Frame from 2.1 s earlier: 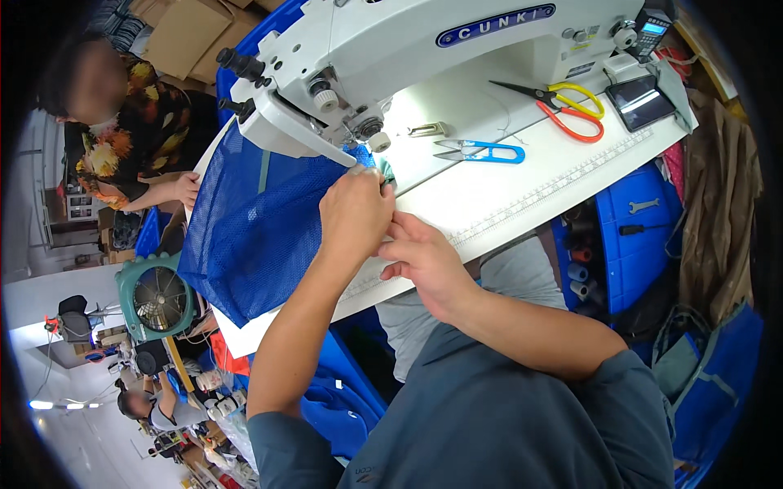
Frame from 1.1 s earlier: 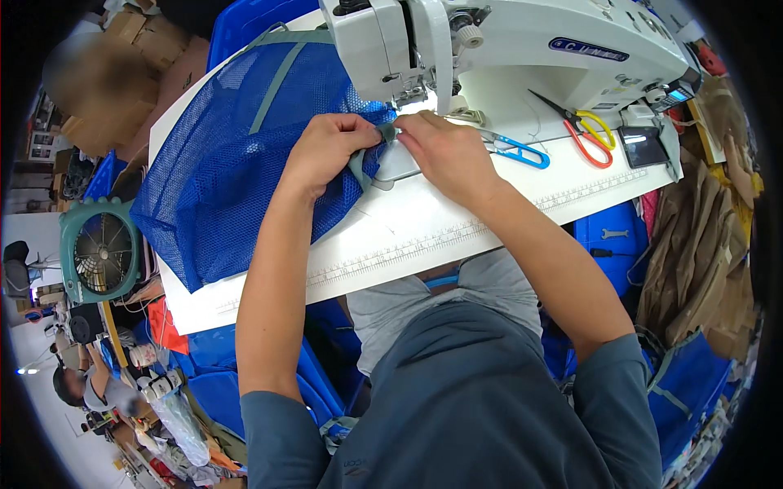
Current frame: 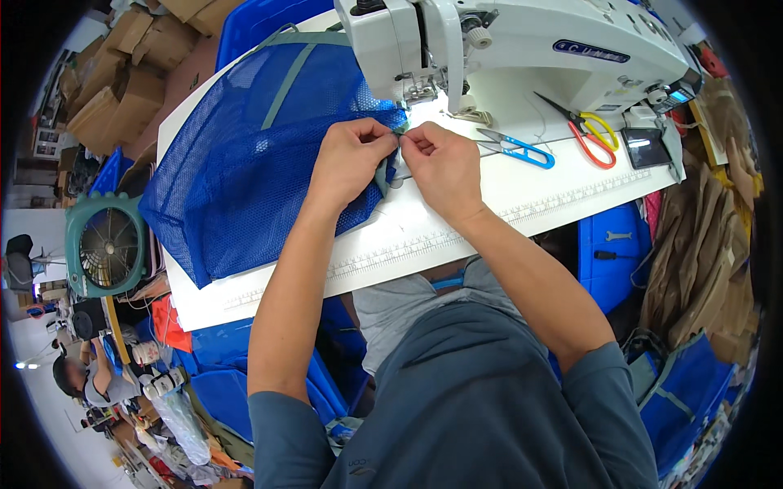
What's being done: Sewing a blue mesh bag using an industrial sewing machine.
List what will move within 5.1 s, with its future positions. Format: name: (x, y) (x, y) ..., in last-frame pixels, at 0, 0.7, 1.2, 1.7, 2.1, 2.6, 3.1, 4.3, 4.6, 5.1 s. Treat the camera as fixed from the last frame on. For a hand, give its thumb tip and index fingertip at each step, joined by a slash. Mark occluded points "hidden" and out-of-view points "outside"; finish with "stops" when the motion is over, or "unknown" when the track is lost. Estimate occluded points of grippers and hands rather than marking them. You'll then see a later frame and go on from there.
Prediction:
blue mesh bag with grey-green trim: (254, 161) (255, 156) (263, 160) (277, 161) (275, 165) (273, 166) (271, 166) (276, 168) (275, 160) (285, 162)
left hand: (392, 141)/(391, 143) (387, 139)/(385, 145) (414, 154)/(408, 149) (415, 188)/(418, 173) (415, 195)/(418, 177) (413, 197)/(418, 179) (411, 192)/(416, 173) (412, 163)/(407, 155) (413, 166)/(401, 159) (398, 160)/(391, 154)
right hand: (404, 143)/(409, 146) (417, 160)/(411, 150) (409, 130)/(420, 151) (419, 148)/(429, 158) (429, 154)/(438, 152) (426, 162)/(429, 155) (426, 162)/(430, 160) (422, 198)/(417, 173) (389, 222)/(375, 208) (365, 256)/(366, 229)

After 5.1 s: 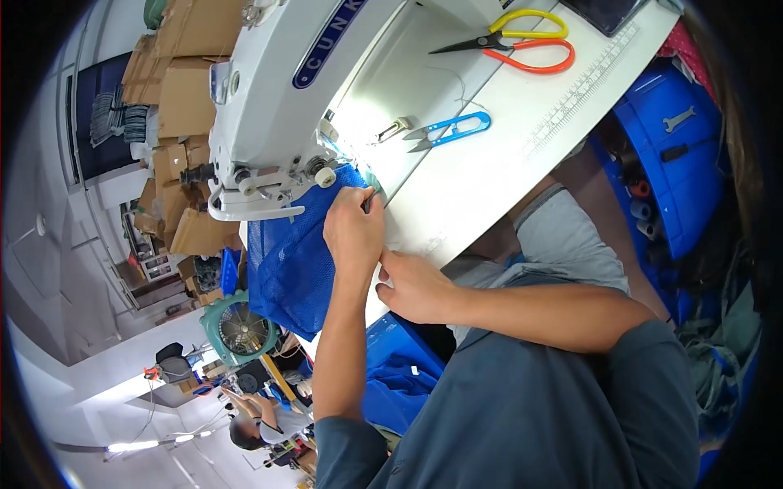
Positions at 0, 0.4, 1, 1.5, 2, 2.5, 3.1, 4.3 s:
blue thread snips: (449, 131) (449, 131) (449, 131) (449, 131) (449, 131) (449, 131) (449, 131) (369, 174)
left hand: (374, 198)/(370, 194) (356, 198)/(355, 196) (348, 195)/(350, 192) (350, 194)/(352, 192) (349, 191)/(355, 191) (350, 193)/(356, 191) (349, 190)/(354, 193) (360, 192)/(360, 194)
right hand: (381, 287)/(379, 263) (393, 250)/(390, 241) (365, 192)/(374, 191) (383, 185)/(389, 180) (363, 194)/(362, 184) (362, 195)/(369, 194) (370, 185)/(377, 181) (373, 185)/(388, 162)

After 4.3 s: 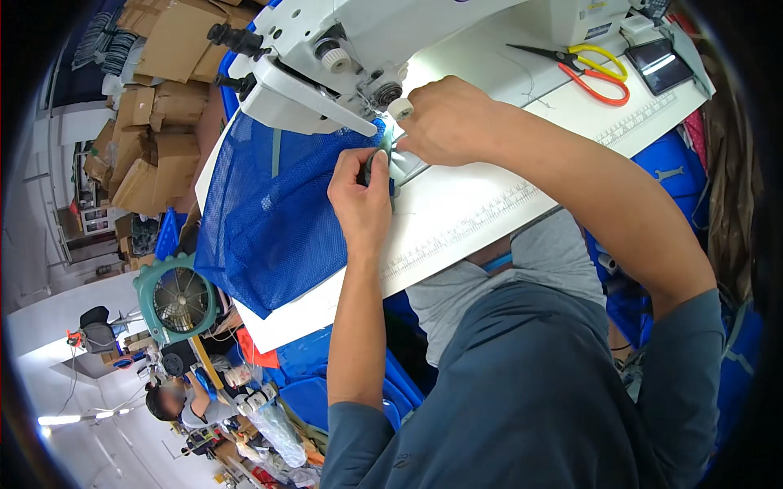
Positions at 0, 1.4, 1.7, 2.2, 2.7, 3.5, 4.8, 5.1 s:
blue mesh bag with grey-green trim: (272, 208) (264, 204) (264, 201) (269, 204) (278, 202) (283, 203) (284, 207) (288, 214)
blue thread snips: (404, 137) (506, 88) stops
left hand: (381, 155)/(378, 158) (367, 145)/(371, 149) (367, 147)/(370, 150) (401, 158)/(396, 158) (417, 172)/(412, 167) (400, 179)/(398, 163) (402, 181)/(402, 162) (382, 378)/(382, 356)
right hand: (402, 150)/(421, 132) (391, 140)/(393, 129) (418, 135)/(411, 127) (457, 128)/(445, 121) (438, 150)/(417, 145) (426, 166)/(415, 152) (419, 163)/(413, 155) (416, 169)/(415, 160)

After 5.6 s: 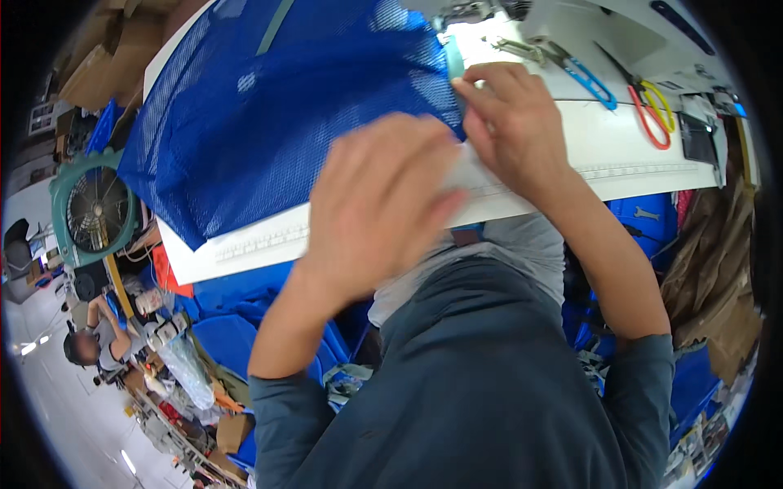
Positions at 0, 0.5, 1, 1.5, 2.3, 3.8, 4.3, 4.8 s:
blue mesh bag with grey-green trim: (263, 110) (262, 102) (269, 108) (268, 106) (262, 95) (243, 89) (242, 88) (237, 82)
left hand: (450, 215)/(449, 170) (438, 109)/(446, 79) (437, 109)/(448, 75) (443, 114)/(453, 76) (438, 107)/(450, 70) (414, 76)/(432, 55) (390, 69)/(430, 50) (398, 65)/(437, 50)
right hand: (466, 110)/(457, 88) (480, 115)/(462, 85) (488, 116)/(460, 82) (489, 115)/(466, 82) (493, 111)/(467, 80) (462, 86)/(457, 71) (427, 89)/(423, 81) (448, 109)/(433, 112)

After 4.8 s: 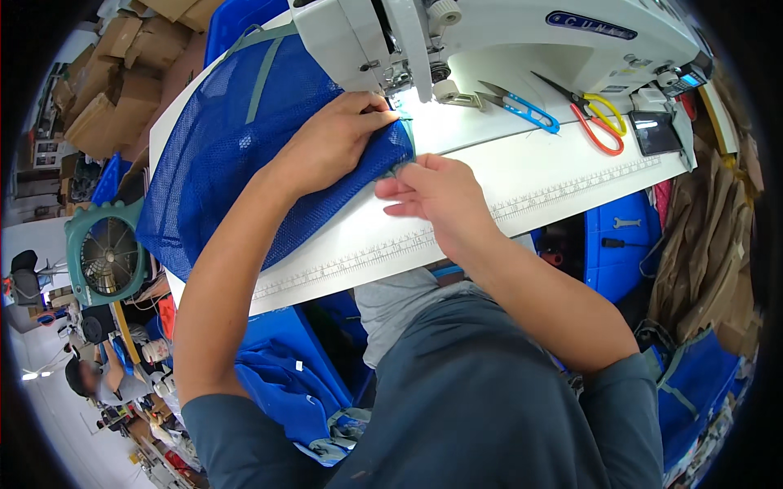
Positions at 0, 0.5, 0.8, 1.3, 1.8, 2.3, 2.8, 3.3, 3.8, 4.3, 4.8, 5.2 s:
blue mesh bag with grey-green trim: (239, 153) (235, 150) (238, 151) (247, 155) (252, 155) (253, 160) (250, 159) (249, 154) (251, 140) (250, 140) (248, 135) (249, 132)
left hand: (365, 133)/(395, 115) (365, 132)/(397, 117) (365, 136)/(395, 120) (397, 148)/(393, 127) (398, 156)/(402, 128) (393, 158)/(392, 130) (388, 158)/(398, 125) (388, 150)/(401, 123) stops
right hand: (405, 166)/(395, 170) (392, 155)/(385, 162) (405, 190)/(406, 198) (420, 185)/(411, 154) (419, 189)/(413, 158) (439, 147)/(415, 124) (441, 148)/(416, 128) (442, 137)/(416, 121) (438, 139)/(426, 113) (441, 135)/(429, 114) (437, 125)/(429, 113) (433, 124)/(429, 118)

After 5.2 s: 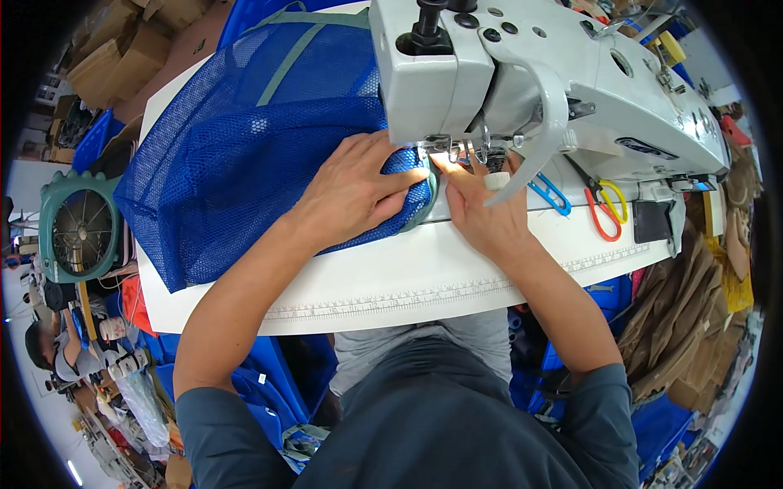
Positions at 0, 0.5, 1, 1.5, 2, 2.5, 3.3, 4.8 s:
blue mesh bag with grey-green trim: (257, 144) (255, 146) (253, 143) (252, 137) (246, 149) (238, 157) (233, 160) (403, 150)
left hand: (400, 197)/(417, 179) (396, 198)/(415, 179) (396, 193)/(415, 175) (396, 189)/(413, 172) (391, 190)/(411, 171) (384, 190)/(410, 177) (387, 203)/(409, 185) (389, 165)/(409, 156)
right hand: (451, 180)/(448, 172) (453, 192)/(435, 177) (450, 192)/(437, 175) (485, 148)/(484, 141) (483, 134)/(478, 134) (482, 134)/(475, 135) (485, 135)/(480, 128) (522, 121)/(518, 115)

